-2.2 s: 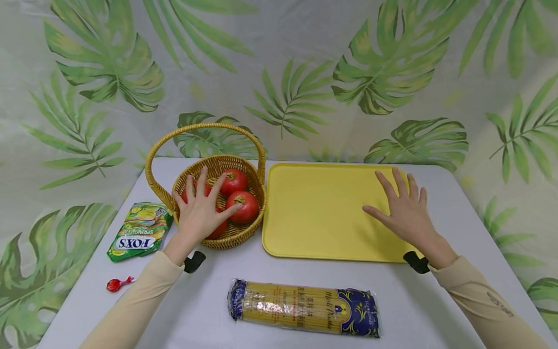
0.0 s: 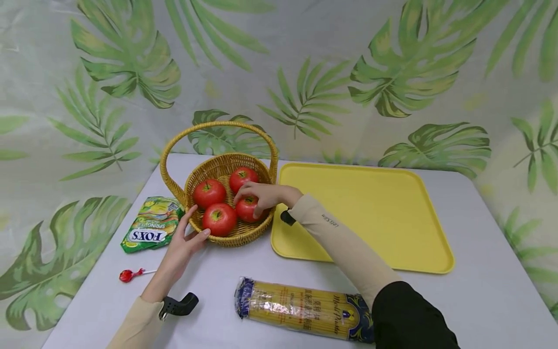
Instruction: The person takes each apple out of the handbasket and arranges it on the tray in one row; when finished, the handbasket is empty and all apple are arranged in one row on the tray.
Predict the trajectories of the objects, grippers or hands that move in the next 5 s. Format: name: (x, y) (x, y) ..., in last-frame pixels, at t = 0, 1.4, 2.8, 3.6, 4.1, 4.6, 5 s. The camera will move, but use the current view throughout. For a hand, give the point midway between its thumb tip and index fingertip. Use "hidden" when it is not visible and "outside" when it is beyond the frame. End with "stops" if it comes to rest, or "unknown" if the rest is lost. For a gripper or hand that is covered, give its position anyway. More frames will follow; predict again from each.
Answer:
red apple: (250, 207) (260, 198) (300, 200) stops
right hand: (250, 209) (259, 194) (299, 195) (293, 183) (247, 203) (224, 211) (220, 216)

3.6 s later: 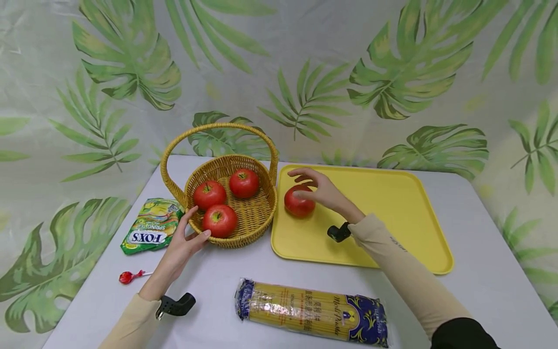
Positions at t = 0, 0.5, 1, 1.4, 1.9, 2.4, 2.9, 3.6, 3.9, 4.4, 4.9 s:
red apple: (220, 221) (220, 221) (220, 221) (220, 221) (223, 218) (233, 207) (259, 197) (327, 187) (334, 198) (334, 205) (332, 205)
right hand: (293, 185) (247, 204) (224, 213) (221, 218) (224, 213) (236, 200) (263, 189) (331, 180) (338, 191) (337, 199) (337, 194)

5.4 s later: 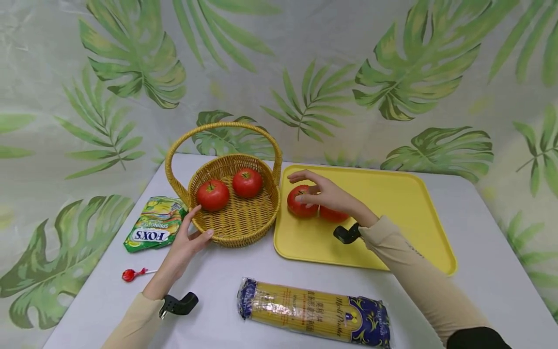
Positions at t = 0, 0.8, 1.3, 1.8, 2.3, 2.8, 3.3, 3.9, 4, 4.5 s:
red apple: (247, 182) (247, 182) (247, 183) (246, 183) (243, 185) (237, 181) (246, 189) (317, 193) (332, 192) (374, 196)
right hand: (296, 189) (244, 170) (245, 173) (247, 177) (244, 177) (240, 173) (251, 180) (323, 185) (337, 185) (380, 189)

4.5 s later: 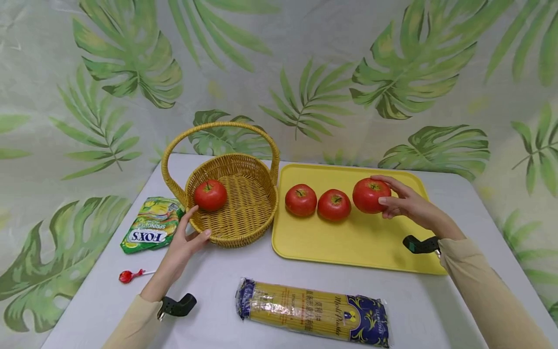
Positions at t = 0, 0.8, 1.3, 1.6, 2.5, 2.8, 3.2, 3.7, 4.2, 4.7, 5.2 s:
red apple: (371, 195) (372, 210) stops
red apple: (209, 195) (209, 195) (209, 195) (209, 195) (209, 195) (209, 195) (210, 195) (210, 195) (215, 193) (235, 186) (287, 187)
right hand: (377, 188) (378, 204) (379, 192) (356, 184) (238, 181) (225, 179) (218, 186) (215, 189) (221, 184) (242, 175) (295, 176)

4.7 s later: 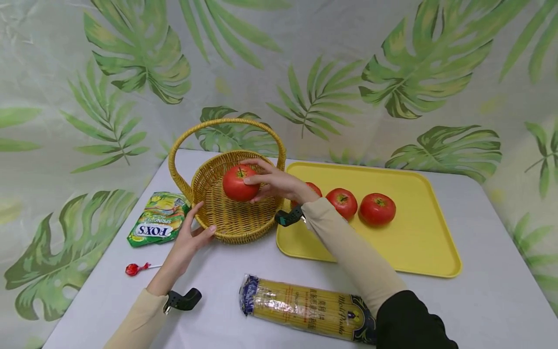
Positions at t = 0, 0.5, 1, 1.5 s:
red apple: (241, 183) (293, 185) (361, 189) (417, 201)
right hand: (248, 172) (302, 174) (370, 178) (426, 190)

